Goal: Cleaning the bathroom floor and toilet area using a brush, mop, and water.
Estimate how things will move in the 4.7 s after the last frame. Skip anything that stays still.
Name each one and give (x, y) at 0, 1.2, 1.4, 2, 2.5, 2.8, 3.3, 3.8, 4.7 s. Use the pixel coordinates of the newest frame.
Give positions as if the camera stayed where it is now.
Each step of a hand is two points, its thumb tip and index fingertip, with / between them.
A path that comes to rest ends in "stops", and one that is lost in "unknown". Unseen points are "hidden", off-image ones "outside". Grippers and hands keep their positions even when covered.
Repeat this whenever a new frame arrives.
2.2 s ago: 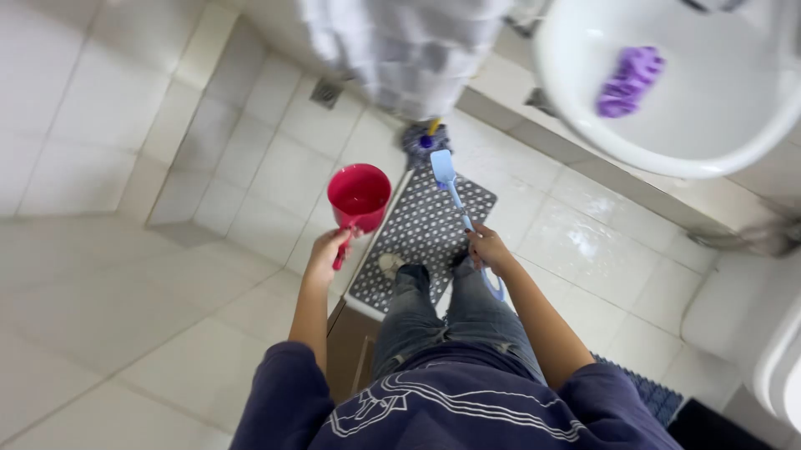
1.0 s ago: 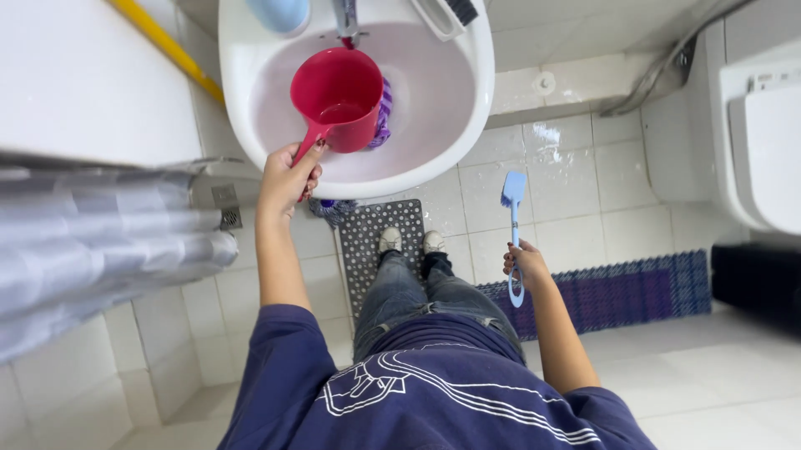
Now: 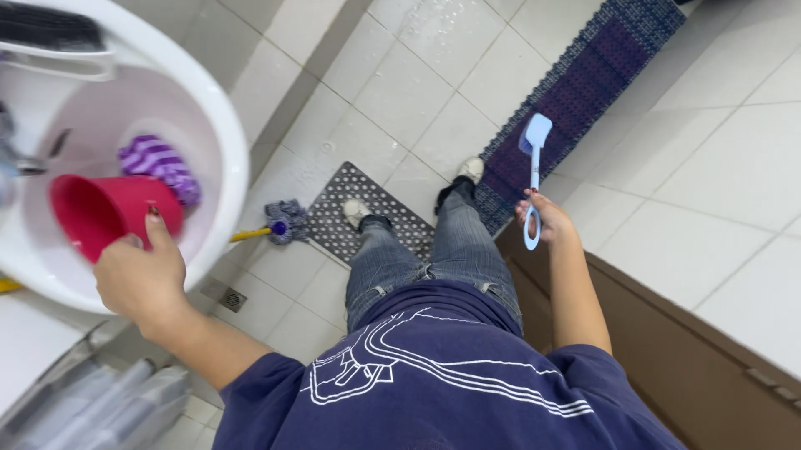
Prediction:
red plastic water dipper: (115, 216) (239, 15) stops
light blue long-handled scrub brush: (536, 172) (563, 86) (544, 97) (507, 123) (461, 98) (421, 114) (427, 117) (418, 124) (388, 116)
left hand: (155, 219)/(150, 252) (388, 72)/(372, 58) (403, 93)/(392, 87) (439, 105)/(440, 110) (428, 132)/(429, 135) (433, 137)/(433, 138) (430, 135)/(429, 137) (421, 114)/(416, 108) (416, 119)/(414, 116)
right hand: (533, 191)/(526, 193) (565, 109)/(558, 113) (546, 114)/(539, 119) (501, 136)/(500, 140) (465, 111)/(466, 117) (438, 130)/(435, 128) (448, 127)/(442, 119) (437, 127)/(434, 124) (412, 117)/(408, 110)

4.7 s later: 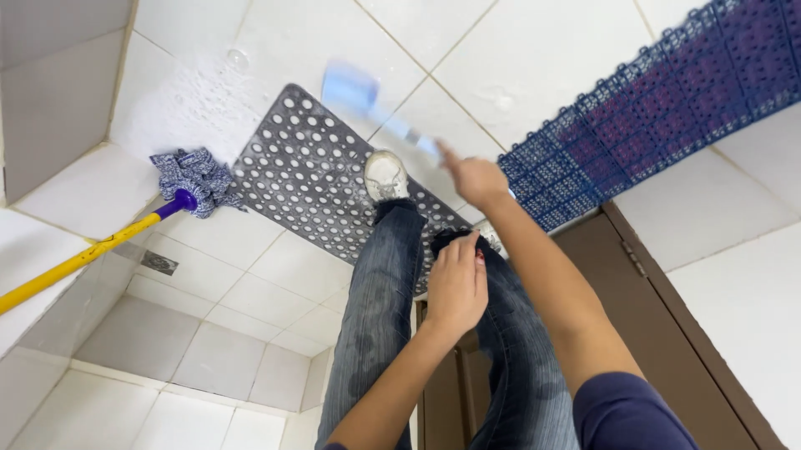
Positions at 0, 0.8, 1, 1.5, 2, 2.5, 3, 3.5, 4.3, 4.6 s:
light blue long-handled scrub brush: (400, 130) (490, 110) (516, 105) (589, 89) (638, 248) outside hidden hidden hidden hidden
left hand: (481, 257)/(474, 230) (465, 255)/(455, 235) (466, 256)/(457, 236) (368, 234)/(369, 209) (425, 274)/(426, 243) (534, 407)/(534, 376) unknown
right hand: (464, 145)/(456, 116) (475, 6)/(478, 22) (483, 9)/(484, 20) (582, 148)/(596, 123) (625, 294)/(629, 263) outside unknown

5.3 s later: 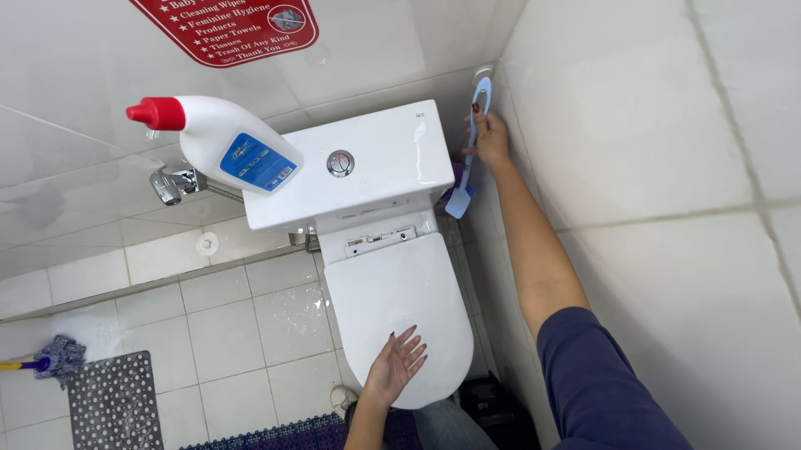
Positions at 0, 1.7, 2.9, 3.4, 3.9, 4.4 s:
white toilet cleaner bottle with red cap: (232, 148) hidden (208, 309) (223, 225) (244, 227) (244, 227)
right hand: (475, 106)/(466, 118) (385, 339)/(383, 326) (197, 311)/(204, 296) (222, 226)/(230, 212) (227, 217)/(244, 199) (231, 171)/(245, 165)

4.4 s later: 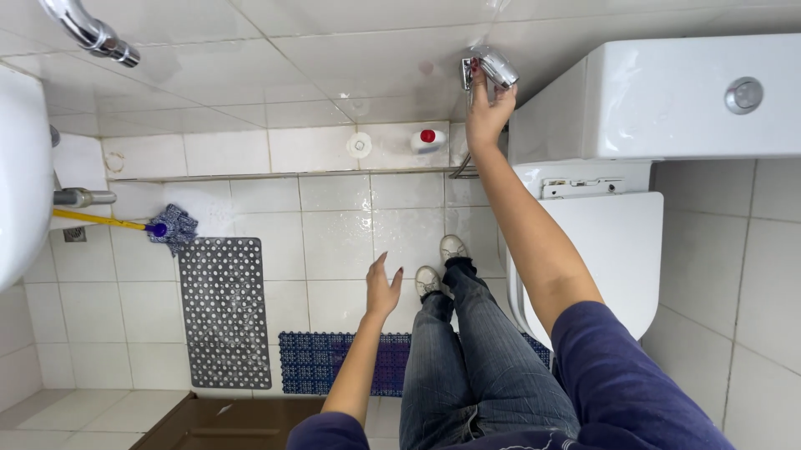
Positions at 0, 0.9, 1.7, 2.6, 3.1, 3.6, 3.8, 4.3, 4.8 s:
chrome bidet sprayer with hose: (493, 70) outside outside (630, 413) (629, 405) (640, 384) (635, 358) (642, 311) (663, 322)
left hand: (401, 269)/(384, 251) outside/(541, 378) outside/(582, 444) (609, 401)/(584, 404) (607, 390)/(587, 397) (616, 371)/(599, 379) (612, 344)/(595, 355) (618, 303)/(605, 315) (613, 301)/(605, 288)
right hand: (478, 68)/(491, 62) outside/(539, 435) (672, 417)/(642, 409) (625, 332)/(606, 328) (632, 325)/(614, 319) (618, 288)/(599, 285) (616, 272)/(600, 269) (622, 258)/(607, 255) (652, 328)/(627, 308)

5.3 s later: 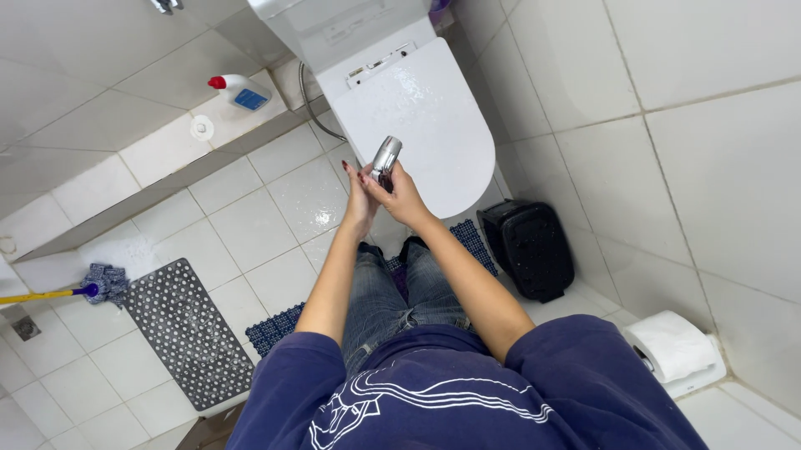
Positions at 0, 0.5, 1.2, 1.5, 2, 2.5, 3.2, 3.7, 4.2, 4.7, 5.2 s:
chrome bidet sprayer with hose: (384, 160) (342, 229) (333, 223) (338, 214) (376, 174) (416, 151) (419, 139) (420, 142) (442, 177) (446, 194) (460, 193)
left hand: (343, 165)/(375, 159) (327, 152)/(366, 159) (337, 162)/(346, 161) (336, 152)/(351, 156) (347, 163)/(337, 137) (408, 212)/(414, 198) (434, 206)/(439, 199) (440, 213)/(450, 196) (446, 242)/(457, 223) (451, 257)/(451, 264) (460, 262)/(467, 248)
right hand: (366, 180)/(373, 168) (343, 257)/(348, 246) (336, 246)/(347, 245) (336, 237)/(349, 237) (363, 206)/(369, 198) (404, 170)/(402, 167) (404, 173)/(407, 156) (405, 196)/(415, 174) (419, 218)/(429, 195) (423, 220)/(432, 212) (436, 225)/(452, 218)

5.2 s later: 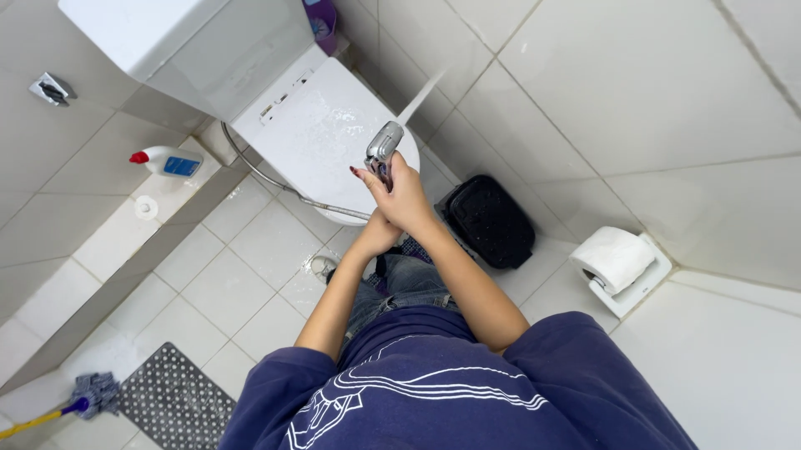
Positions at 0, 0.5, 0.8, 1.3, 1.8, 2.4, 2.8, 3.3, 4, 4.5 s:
chrome bidet sprayer with hose: (383, 150) (384, 104) (369, 71) (377, 97) (327, 40) outside outside (350, 43) (426, 102) (415, 60)
left hand: (410, 217)/(413, 205) (423, 184)/(425, 158) (422, 160)/(428, 139) (405, 176)/(410, 175) (393, 123)/(396, 101) (338, 61)/(346, 65) (357, 47)/(363, 33) (404, 135)/(407, 140) (430, 185)/(434, 185) (430, 169)/(448, 148)
right hand: (362, 173)/(377, 167) (357, 142)/(381, 129) (339, 118)/(365, 102) (346, 125)/(365, 121) (303, 86)/(322, 67) (206, 29)/outside (215, 10)/outside (323, 89)/(344, 76) (396, 125)/(408, 125) (375, 124)/(402, 92)

